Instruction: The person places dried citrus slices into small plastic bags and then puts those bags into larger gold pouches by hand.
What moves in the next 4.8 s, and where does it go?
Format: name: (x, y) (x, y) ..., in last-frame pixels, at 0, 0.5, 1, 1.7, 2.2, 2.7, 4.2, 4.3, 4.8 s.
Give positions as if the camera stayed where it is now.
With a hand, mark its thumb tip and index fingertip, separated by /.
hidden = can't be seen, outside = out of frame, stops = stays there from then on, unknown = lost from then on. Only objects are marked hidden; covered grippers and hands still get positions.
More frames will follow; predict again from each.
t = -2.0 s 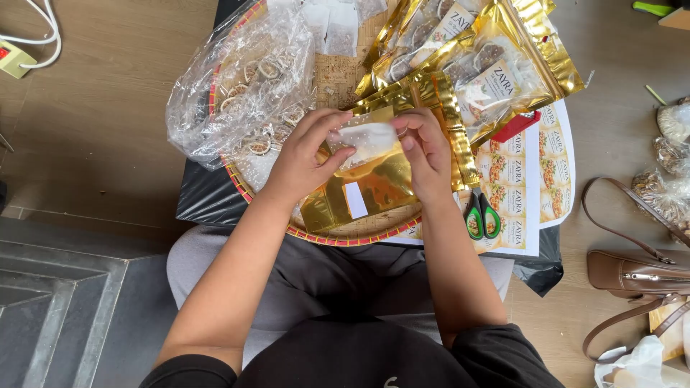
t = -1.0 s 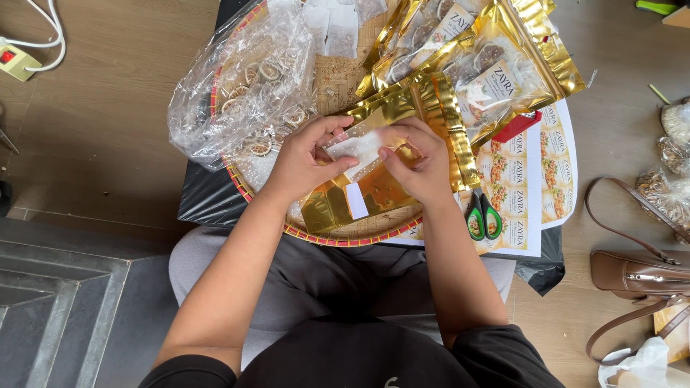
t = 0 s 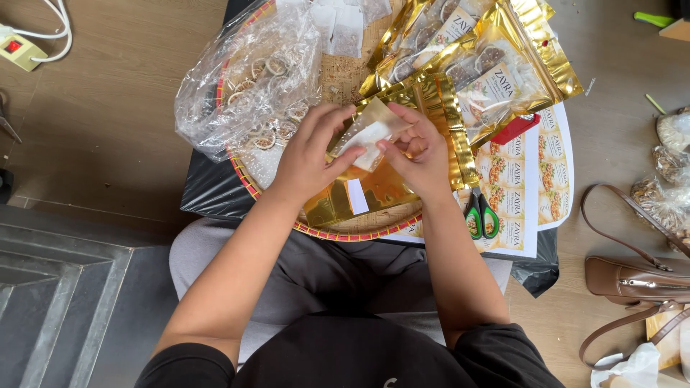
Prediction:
small clear plastic bag with white tea sachet: (370, 135) (394, 109) (324, 93) (343, 86) (342, 92) (354, 84) (373, 166) (373, 165) (372, 172)
large clear bag of dried citrus slices: (250, 86) (262, 100) (260, 105) (266, 107) (266, 106) (266, 106) (285, 106) stops
dried citrus slice: hidden hidden hidden hidden hidden hidden (375, 138) (374, 138) (384, 150)
left hand: (363, 149)/(353, 106) (331, 167)/(329, 130) (280, 140)/(283, 120) (282, 150)/(229, 92) (244, 115)/(238, 92) (249, 113)/(242, 90) (378, 158)/(375, 123) (375, 155)/(374, 123) (377, 163)/(380, 127)
right hand: (379, 145)/(392, 107) (404, 118)/(431, 80) (338, 96)/(348, 62) (355, 90)/(359, 58) (356, 96)/(359, 59) (366, 85)/(381, 49) (380, 168)/(384, 124) (381, 168)/(386, 129) (396, 144)/(391, 135)

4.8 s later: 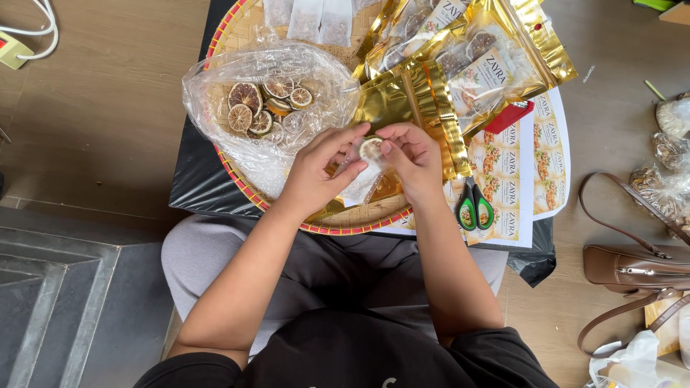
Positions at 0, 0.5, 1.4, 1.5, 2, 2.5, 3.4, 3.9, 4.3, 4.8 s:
small clear plastic bag with white tea sachet: (360, 172) (361, 172) (362, 151) (362, 152) (365, 151) (365, 157) stops
dried citrus slice: (372, 150) (375, 156) (381, 145) (379, 147) (374, 154) (365, 162) (363, 171) stops
left hand: (365, 163)/(366, 126) (359, 160)/(359, 131) (366, 175)/(356, 119) (366, 175)/(358, 124) (367, 169)/(362, 129) (370, 178)/(370, 144) (365, 178)/(368, 148) (369, 173)/(369, 145) (369, 175)/(368, 152) (367, 177)/(368, 153)
right hand: (384, 143)/(379, 133) (387, 144)/(380, 141) (386, 143)/(398, 133) (385, 144)/(394, 135) (389, 156)/(401, 141) (377, 158)/(392, 128) (369, 161)/(376, 129) (376, 154)/(382, 111) (378, 160)/(381, 116) (376, 163)/(379, 117)

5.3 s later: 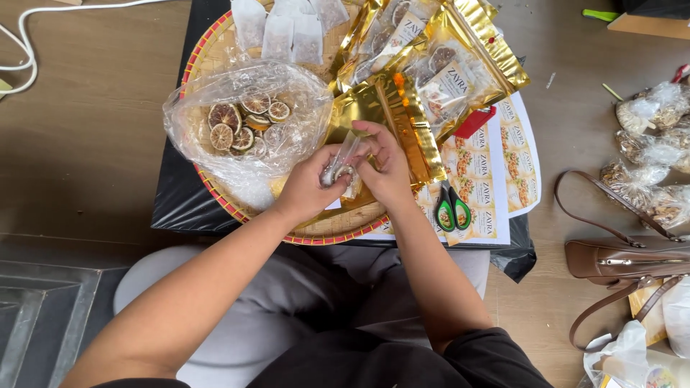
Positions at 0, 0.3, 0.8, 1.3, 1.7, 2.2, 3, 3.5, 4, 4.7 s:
small clear plastic bag with white tea sachet: (343, 162) (344, 162) (346, 164) (352, 165) (348, 158) (344, 162) (346, 167) (344, 173) (364, 153) (350, 156)
dried citrus slice: (341, 175) (343, 172) (344, 171) (352, 174) (347, 163) (343, 165) (347, 172) (343, 181) (358, 159) hidden
left hand: (347, 179)/(348, 151) (346, 170)/(349, 149) (342, 168)/(339, 153) (347, 173)/(346, 155) (340, 157)/(347, 137) (334, 159)/(335, 145) (346, 161)/(346, 142) (335, 152)/(344, 145) (374, 190)/(362, 150) (337, 172)/(337, 150)
right hand: (357, 164)/(355, 124) (355, 162)/(357, 126) (364, 145)/(367, 120) (381, 143)/(388, 116) (369, 146)/(365, 139) (377, 143)/(366, 144) (359, 159)/(365, 152) (361, 164)/(358, 160) (378, 156)/(380, 150) (364, 149)/(372, 124)

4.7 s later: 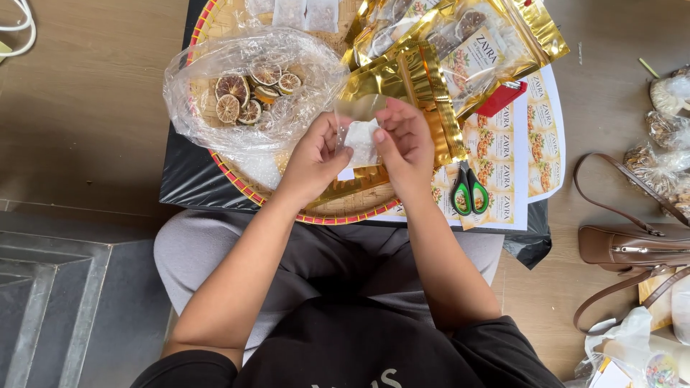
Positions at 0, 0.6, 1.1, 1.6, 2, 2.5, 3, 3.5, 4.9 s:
small clear plastic bag with white tea sachet: (360, 137) (356, 140) (356, 148) (353, 155) (353, 158) (353, 160) (353, 157) (353, 155) (354, 161)
left hand: (346, 153)/(347, 130) (355, 155)/(349, 129) (356, 156)/(353, 131) (353, 148)/(353, 140) (354, 147)/(355, 143) (352, 147)/(355, 145) (347, 142)/(346, 142) (346, 140)/(347, 137) (356, 154)/(354, 135)
right hand: (375, 130)/(386, 103) (376, 131)/(364, 121) (363, 141)/(362, 136) (361, 143)/(360, 147) (362, 142)/(360, 152) (360, 144)/(363, 155) (362, 143)/(385, 111) (368, 141)/(384, 121) (362, 143)/(358, 136)

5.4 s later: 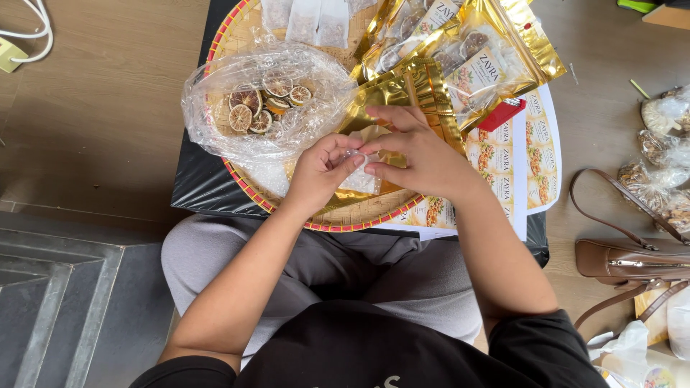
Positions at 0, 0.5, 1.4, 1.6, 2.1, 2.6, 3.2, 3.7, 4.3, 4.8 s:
left hand: (361, 159)/(359, 144) (358, 155)/(359, 150) (353, 150)/(356, 145) (358, 153)/(357, 143) (358, 156)/(361, 147) (352, 156)/(363, 161) (356, 167)/(365, 166) (360, 166)/(361, 159) (345, 164)/(358, 150) (351, 165)/(359, 151)
right hand: (369, 170)/(363, 156) (367, 166)/(361, 158) (367, 159)/(378, 141) (370, 159)/(379, 142) (380, 161)/(384, 147) (386, 161)/(381, 164) (399, 166)/(379, 163) (382, 168)/(380, 159) (395, 167)/(398, 151) (392, 163)/(398, 152)

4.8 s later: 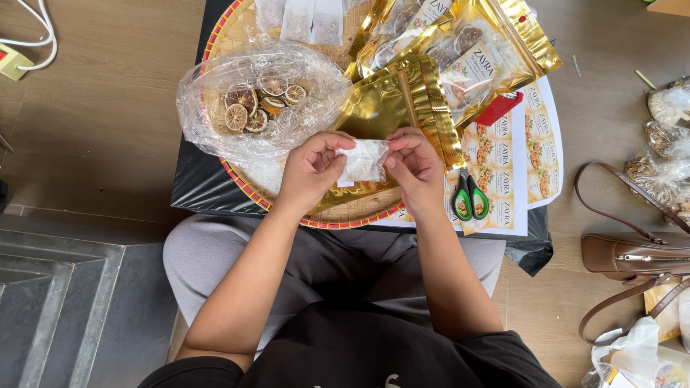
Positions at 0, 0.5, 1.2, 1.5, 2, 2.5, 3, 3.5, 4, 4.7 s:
small clear plastic bag with white tea sachet: (362, 160) (361, 138) (379, 136) (354, 127) (335, 119) (341, 115) stops
large clear bag of dried citrus slices: (263, 102) (263, 102) (247, 93) (243, 94) (246, 97) (251, 98) stops
dried citrus slice: hidden hidden (380, 138) (354, 129) (332, 116) (338, 113) stops
small empty dotted plastic bag: hidden hidden hidden hidden hidden hidden hidden (289, 170) (328, 163) (361, 148)
left hand: (345, 162)/(352, 148) (356, 167)/(368, 148) (303, 142)/(300, 119) (289, 141)/(293, 114) (288, 159)/(281, 164) (293, 166)/(281, 155) (282, 159)/(274, 161) (262, 146)/(261, 145) (311, 159)/(315, 154) (352, 150)/(353, 146)
right hand: (385, 159)/(390, 148) (351, 168)/(370, 140) (396, 145)/(395, 146) (376, 146)/(370, 133) (334, 161)/(329, 136) (316, 187)/(300, 160) (315, 187)/(303, 166) (314, 189)/(307, 170) (369, 151)/(358, 137) (370, 149)/(373, 137)

